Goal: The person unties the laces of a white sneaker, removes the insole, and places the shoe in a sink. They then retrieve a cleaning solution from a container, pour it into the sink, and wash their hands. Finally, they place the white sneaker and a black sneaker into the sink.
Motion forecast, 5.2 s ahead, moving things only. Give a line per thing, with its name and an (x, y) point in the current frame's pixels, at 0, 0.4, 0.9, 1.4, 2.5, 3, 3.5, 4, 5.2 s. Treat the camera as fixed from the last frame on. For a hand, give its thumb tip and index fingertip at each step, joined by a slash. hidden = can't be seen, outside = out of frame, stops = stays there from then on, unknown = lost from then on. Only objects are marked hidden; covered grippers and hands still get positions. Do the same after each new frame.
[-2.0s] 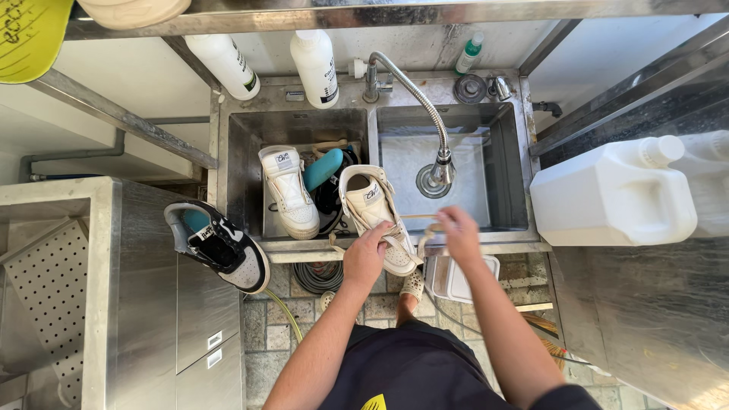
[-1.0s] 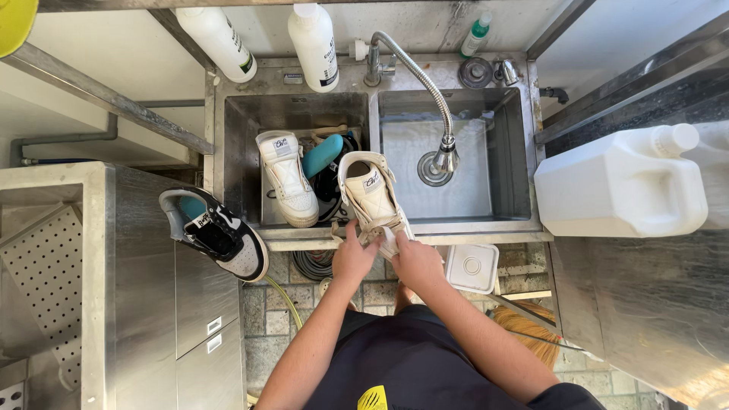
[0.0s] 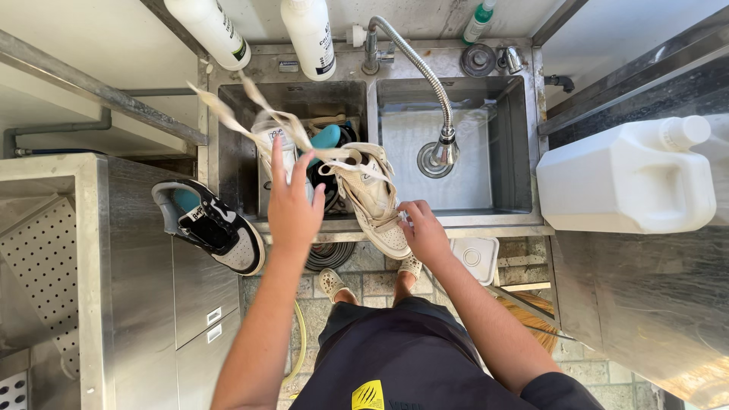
off-white shoelace: (313, 148) (349, 181) (356, 193) (377, 214) (379, 214) (379, 218) (379, 219) (379, 213) (384, 216)
left hand: (323, 188)/(311, 157) (376, 238)/(374, 219) (368, 235)/(373, 226) (376, 226)/(375, 218) (356, 221)/(359, 217) (353, 218)/(349, 225) (363, 215)/(355, 212) (365, 215)/(356, 207) (365, 224)/(355, 218)
right hand: (399, 223)/(398, 210) (408, 223)/(391, 211) (403, 224)/(401, 219) (395, 230)/(400, 216) (413, 213)/(414, 218) (418, 217)/(419, 219) (407, 219)/(410, 218) (406, 217)/(409, 208) (442, 230)/(443, 232)

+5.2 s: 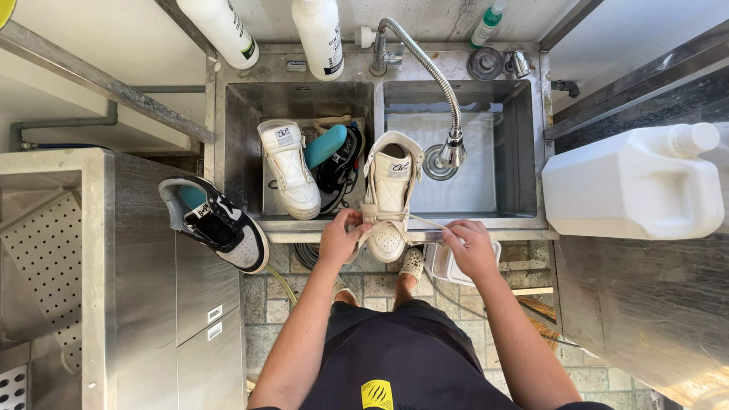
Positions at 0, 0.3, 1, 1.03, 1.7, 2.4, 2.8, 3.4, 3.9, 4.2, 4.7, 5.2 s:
off-white shoelace: (388, 218) (388, 216) (387, 222) (387, 222) (359, 223) (275, 207) (329, 196) (356, 188) (348, 195) (359, 204) (361, 215) (374, 245)
left hand: (369, 226)/(359, 220) (360, 237)/(351, 230) (369, 220)/(362, 220) (368, 220)/(360, 220) (344, 233)/(338, 238) (176, 224)/(184, 225) (338, 214)/(326, 197) (369, 237)/(368, 230) (344, 212)/(341, 215) (393, 249)/(371, 230) (396, 243)/(371, 231) (381, 240)/(376, 231)
right hand: (446, 233)/(446, 235) (488, 236)/(485, 244) (415, 229)/(415, 224) (419, 228)/(416, 225) (396, 215)/(418, 208) (397, 212)/(411, 217) (398, 248)/(418, 232) (368, 211)/(358, 162) (393, 244)/(390, 227) (393, 238)/(398, 228) (387, 261)/(393, 254) (388, 324)/(393, 319)

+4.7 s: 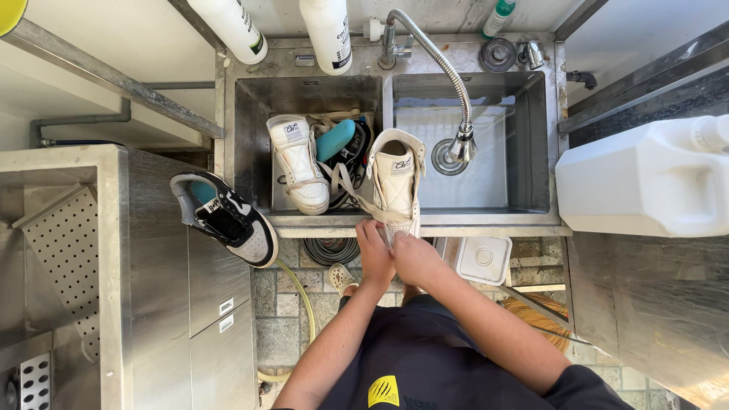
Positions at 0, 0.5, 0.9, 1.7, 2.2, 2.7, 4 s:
off-white shoelace: (370, 207) (384, 236) (386, 241) (360, 246) (286, 218) (360, 222) (349, 358)
left hand: (406, 237)/(380, 223) (390, 233)/(385, 224) (390, 216)/(407, 231) (321, 318)/(309, 330) (165, 225)/(181, 224) (411, 228)/(406, 223) (348, 350)/(357, 346)
right hand: (395, 254)/(402, 247) (396, 316)/(401, 312) (415, 296)/(404, 291) (395, 195)/(412, 176) (396, 193)/(413, 181) stops

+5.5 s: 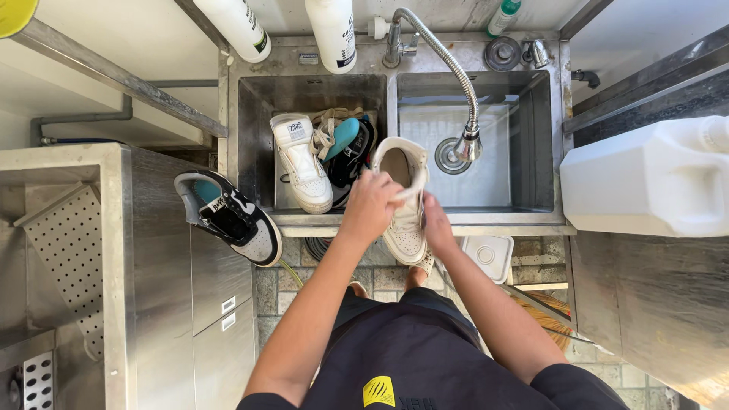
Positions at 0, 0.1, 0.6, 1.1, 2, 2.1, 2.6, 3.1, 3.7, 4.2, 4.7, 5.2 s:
white high-top sneaker: (403, 200) (405, 202) (405, 226) (393, 229) (412, 238) (413, 236) (397, 227) (384, 212) (392, 217) (404, 214) (399, 208) (399, 208)
beige insole: (394, 167) (394, 167) (394, 167) (386, 193) (389, 192) (344, 156) (270, 163) stops
small white paper label: hidden hidden hidden hidden (399, 222) (399, 222) hidden hidden hidden (356, 195) (375, 206) (381, 215)
left hand: (401, 203)/(400, 193) (396, 225)/(398, 219) (401, 217)/(401, 207) (396, 219)/(401, 215) (362, 190)/(362, 185) (297, 166)/(298, 163) (366, 213)/(359, 214) (387, 214)/(373, 203) (393, 205)/(394, 197) (357, 206)/(363, 196) (369, 218)/(372, 202) (375, 222)/(364, 194)
right hand: (425, 201)/(418, 189) (430, 195)/(426, 183) (411, 198)/(407, 187) (411, 206)/(405, 197) (418, 212)/(413, 196) (418, 210)/(414, 197) (411, 234)/(407, 191) (401, 221)/(399, 181) (408, 202)/(405, 176) (420, 195)/(423, 178) (379, 224)/(386, 207) (385, 230)/(391, 223)

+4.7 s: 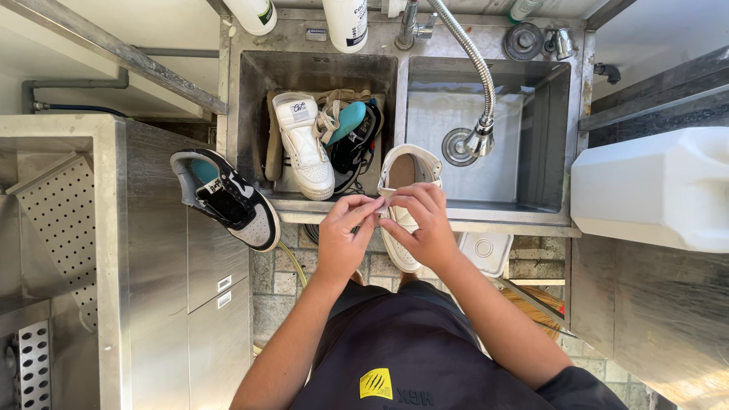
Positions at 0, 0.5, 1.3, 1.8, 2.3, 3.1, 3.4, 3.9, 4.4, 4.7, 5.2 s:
white high-top sneaker: (408, 206) (408, 206) (403, 209) (336, 145) (347, 124) (404, 144) stops
square white plastic lid: (485, 248) (485, 248) (485, 248) (485, 248) (485, 248) (485, 248) (485, 248) (472, 265) (495, 295) stops
left hand: (376, 214)/(380, 197) (381, 217)/(371, 187) (397, 217)/(381, 190) (328, 159)/(315, 150) (360, 164)/(342, 151) (439, 250)/(439, 242) (437, 269)/(436, 269) (450, 269)/(447, 262) (438, 264)/(440, 264) (438, 264)/(442, 258) (434, 267)/(431, 261)
right hand: (386, 221)/(395, 204) (392, 227)/(398, 221) (405, 238)/(425, 200) (380, 242)/(380, 204) (472, 297)/(472, 288) (475, 322)/(478, 319) (455, 314)/(458, 312) (445, 297)/(465, 289) (477, 309)/(477, 313) (473, 313)/(470, 319) (468, 314)/(465, 319)

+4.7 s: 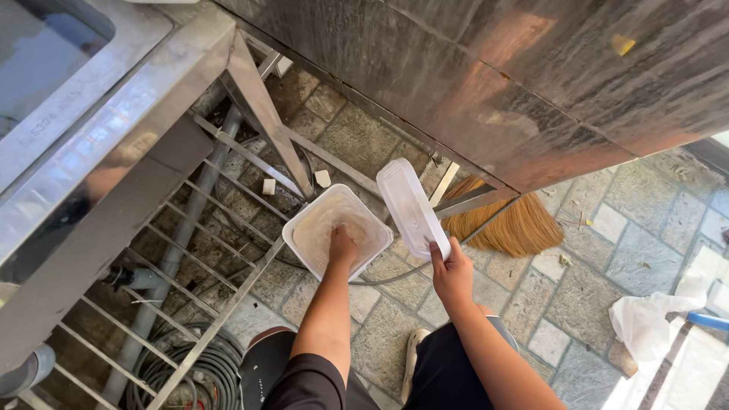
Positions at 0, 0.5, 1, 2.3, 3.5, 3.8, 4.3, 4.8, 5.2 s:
square white plastic lid: (412, 210) (409, 216) (409, 219) (394, 208) (249, 260) hidden hidden hidden hidden
left hand: (350, 232)/(345, 220) (357, 234)/(348, 232) (363, 237)/(354, 230) (359, 243)/(361, 238) (162, 271)/(167, 290) outside outside outside outside
right hand: (432, 245)/(440, 256) (431, 252)/(438, 261) (431, 251)/(439, 261) (417, 244)/(425, 252) (343, 272)/(362, 238) (254, 357)/(259, 328) outside outside outside

